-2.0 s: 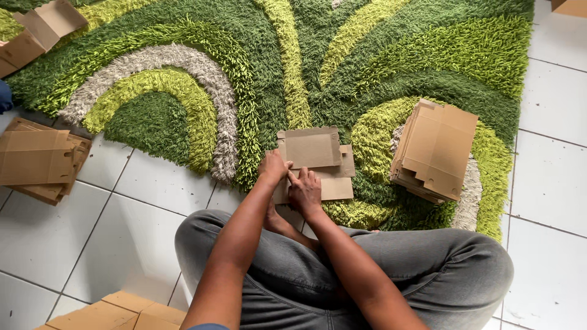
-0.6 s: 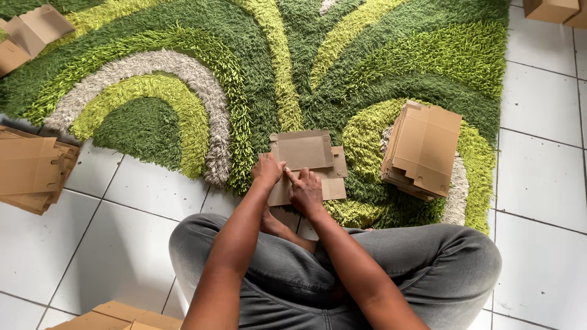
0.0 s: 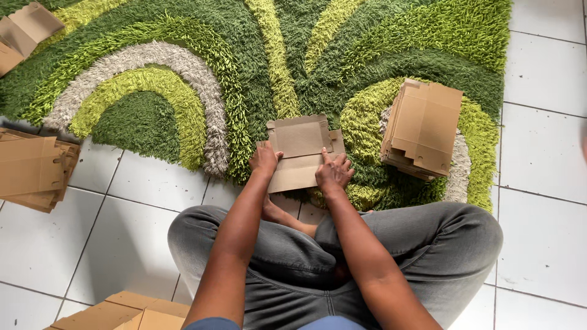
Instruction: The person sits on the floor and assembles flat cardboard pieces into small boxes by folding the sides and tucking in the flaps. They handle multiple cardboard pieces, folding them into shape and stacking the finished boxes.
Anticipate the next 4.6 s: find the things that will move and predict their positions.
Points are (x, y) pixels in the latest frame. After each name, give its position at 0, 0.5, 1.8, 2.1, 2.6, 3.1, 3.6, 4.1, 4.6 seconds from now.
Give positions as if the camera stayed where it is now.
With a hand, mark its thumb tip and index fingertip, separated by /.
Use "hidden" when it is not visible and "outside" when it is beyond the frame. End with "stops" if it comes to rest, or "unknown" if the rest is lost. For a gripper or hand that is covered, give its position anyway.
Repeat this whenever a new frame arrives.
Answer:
left hand: (284, 153)/(270, 150) (279, 158)/(272, 154) (295, 253)/(281, 264) (296, 207)/(289, 202) (271, 174)/(264, 172) (269, 175)/(255, 176) (274, 180)/(256, 175) (271, 183)/(255, 172) (270, 186)/(255, 171)
right hand: (325, 164)/(323, 149) (323, 163)/(322, 149) (320, 163)/(319, 160) (329, 163)/(322, 154) (331, 169)/(335, 159) (325, 169)/(331, 159) (322, 151)/(334, 140) (320, 153)/(331, 139) (321, 150)/(332, 125)

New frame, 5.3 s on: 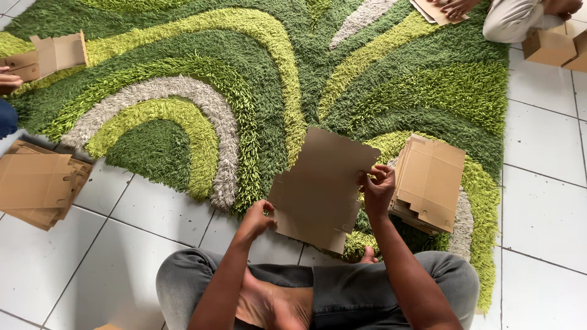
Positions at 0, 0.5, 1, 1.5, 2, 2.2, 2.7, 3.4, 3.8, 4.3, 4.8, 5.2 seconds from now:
brown cardboard box blank with scalloped lid: (320, 190) (313, 183) (312, 183) (292, 187) (291, 187) (287, 187) (285, 184) (290, 179) (290, 180) (276, 183) (279, 187) (280, 188)
left hand: (276, 226)/(273, 214) (278, 218)/(271, 208) (273, 209)/(272, 203) (273, 226)/(273, 234) (259, 209)/(256, 198) (259, 212)/(257, 192) (270, 210)/(252, 194) (266, 200)/(260, 203) (263, 193)/(260, 190) (242, 200)/(241, 199) (250, 198)/(234, 185) (319, 241)/(318, 224)
right hand: (361, 171)/(377, 168) (343, 186)/(360, 168) (341, 196)/(358, 193) (338, 188)/(342, 179) (320, 218)/(323, 220) (322, 211)/(325, 215) (318, 202)/(316, 202) (322, 227)/(323, 204) (323, 222)/(321, 203) (324, 221)/(318, 213) (318, 210)/(318, 205) (322, 207)/(328, 194)

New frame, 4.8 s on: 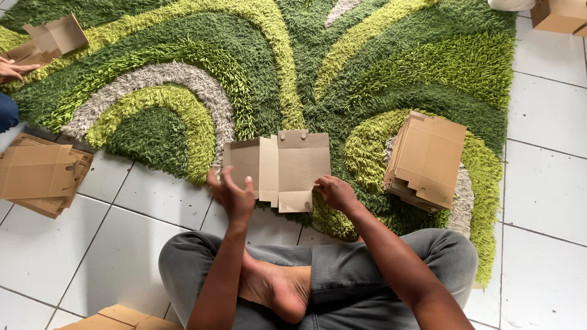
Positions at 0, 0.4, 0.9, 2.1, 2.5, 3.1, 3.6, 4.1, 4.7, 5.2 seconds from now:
left hand: (247, 180)/(230, 167) (318, 220)/(316, 203) (318, 225)/(319, 190) (321, 210)/(318, 182) (323, 210)/(317, 181) (324, 207)/(319, 183) (326, 208)/(319, 184) (323, 210)/(317, 185) (324, 209)/(318, 182) (323, 210)/(317, 180)
right hand: (317, 191)/(316, 186) (321, 188)/(327, 175) (323, 187)/(331, 172) (324, 181)/(338, 170) (320, 181)/(338, 169) (322, 182)/(338, 170) (322, 181)/(338, 170) (333, 184)/(341, 169) (320, 182)/(341, 166) (326, 183)/(344, 166)

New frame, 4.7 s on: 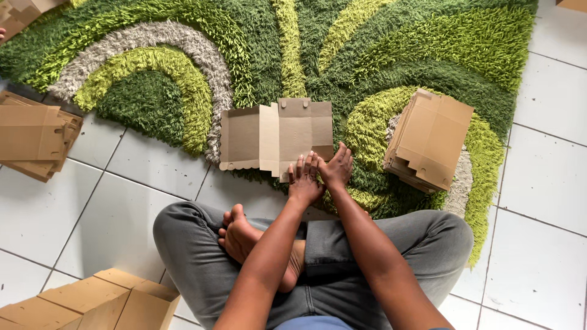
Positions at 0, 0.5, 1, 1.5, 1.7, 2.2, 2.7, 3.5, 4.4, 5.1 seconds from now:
right hand: (318, 158)/(340, 142) (323, 158)/(343, 142) (328, 158)/(344, 141) (329, 158)/(340, 144) (316, 159)/(339, 143) (317, 158)/(338, 142) (329, 158)/(339, 141) (328, 158)/(339, 143) (315, 158)/(338, 142) (331, 159)/(342, 144)

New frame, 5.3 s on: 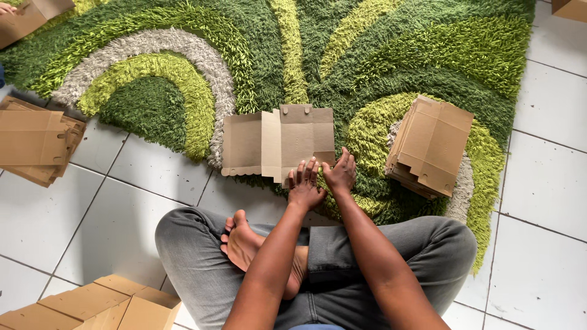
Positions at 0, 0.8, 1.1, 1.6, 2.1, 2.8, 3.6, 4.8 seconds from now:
left hand: (321, 191)/(317, 164) (320, 191)/(316, 162) (320, 191)/(316, 161) (321, 191)/(316, 162) (320, 192)/(315, 166) (320, 192)/(313, 163) (295, 192)/(300, 171) (297, 166)/(287, 142)
right hand: (324, 164)/(343, 147) (325, 164)/(342, 147) (332, 164)/(342, 147) (319, 163)/(342, 146) (336, 165)/(345, 146) (332, 164)/(340, 148) (325, 177)/(312, 165) (312, 160)/(319, 156)

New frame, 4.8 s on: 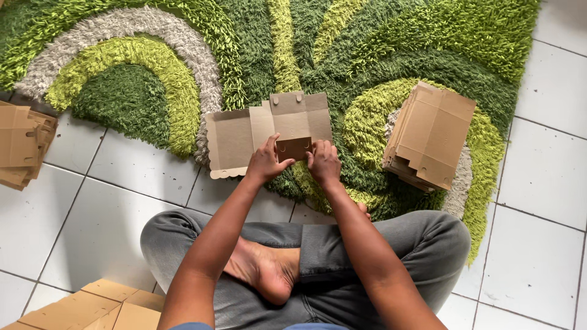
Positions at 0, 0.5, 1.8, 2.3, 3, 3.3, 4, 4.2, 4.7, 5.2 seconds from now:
brown cardboard box blank with scalloped lid: (271, 135) (269, 135) (269, 135) (268, 134) (268, 135) (268, 136) (272, 134) (276, 134) (289, 135) (290, 132)
left hand: (292, 162)/(280, 135) (282, 162)/(281, 148) (283, 155)/(280, 149) (278, 160)/(279, 149) (275, 154)/(280, 151) (282, 157)/(280, 151) (290, 172)/(277, 144) (304, 181)/(284, 145) (294, 192)/(294, 161) (291, 176)/(292, 167)
right hand: (307, 153)/(314, 148) (288, 163)/(310, 147) (290, 160)/(313, 150) (310, 155)/(316, 149) (281, 162)/(314, 146) (287, 161)/(315, 146) (309, 153)/(318, 152) (330, 154)/(338, 148) (320, 168)/(304, 157) (309, 174)/(303, 164)

